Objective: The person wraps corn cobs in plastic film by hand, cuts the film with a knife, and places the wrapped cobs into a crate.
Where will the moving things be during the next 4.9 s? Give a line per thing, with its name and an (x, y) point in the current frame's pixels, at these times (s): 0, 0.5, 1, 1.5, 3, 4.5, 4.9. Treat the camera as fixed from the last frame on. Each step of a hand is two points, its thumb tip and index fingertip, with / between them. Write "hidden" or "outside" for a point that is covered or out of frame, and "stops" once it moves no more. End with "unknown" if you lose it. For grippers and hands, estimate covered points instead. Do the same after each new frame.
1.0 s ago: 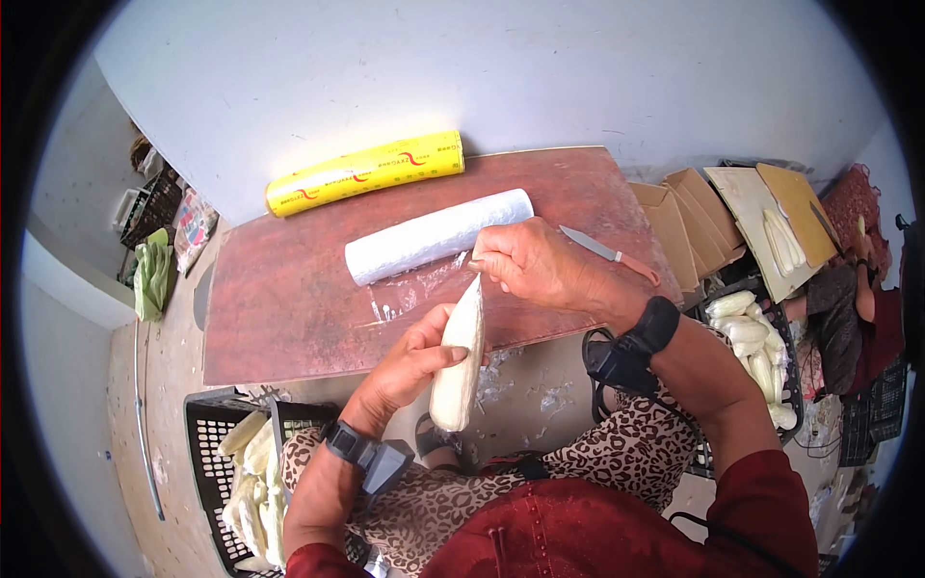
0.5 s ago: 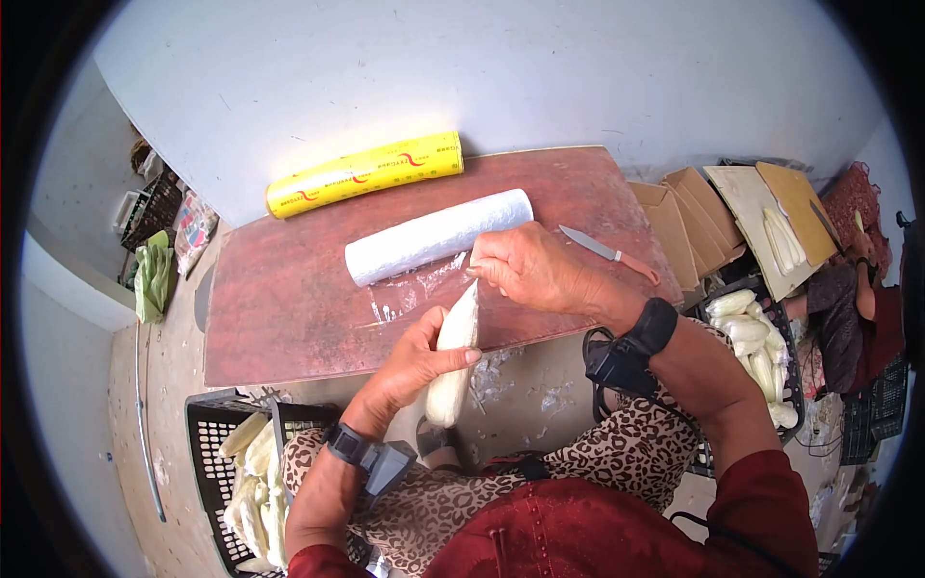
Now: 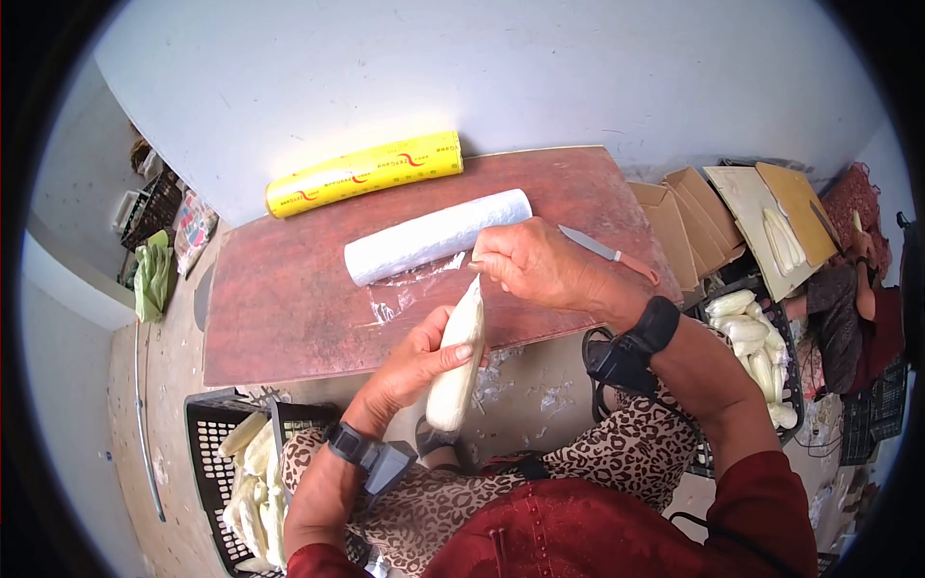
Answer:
left hand: (475, 350)/(476, 318) (481, 356)/(477, 324) (479, 354)/(481, 324) (476, 349)/(482, 323) (481, 353)/(475, 311) (472, 355)/(481, 338) (477, 356)/(481, 342)

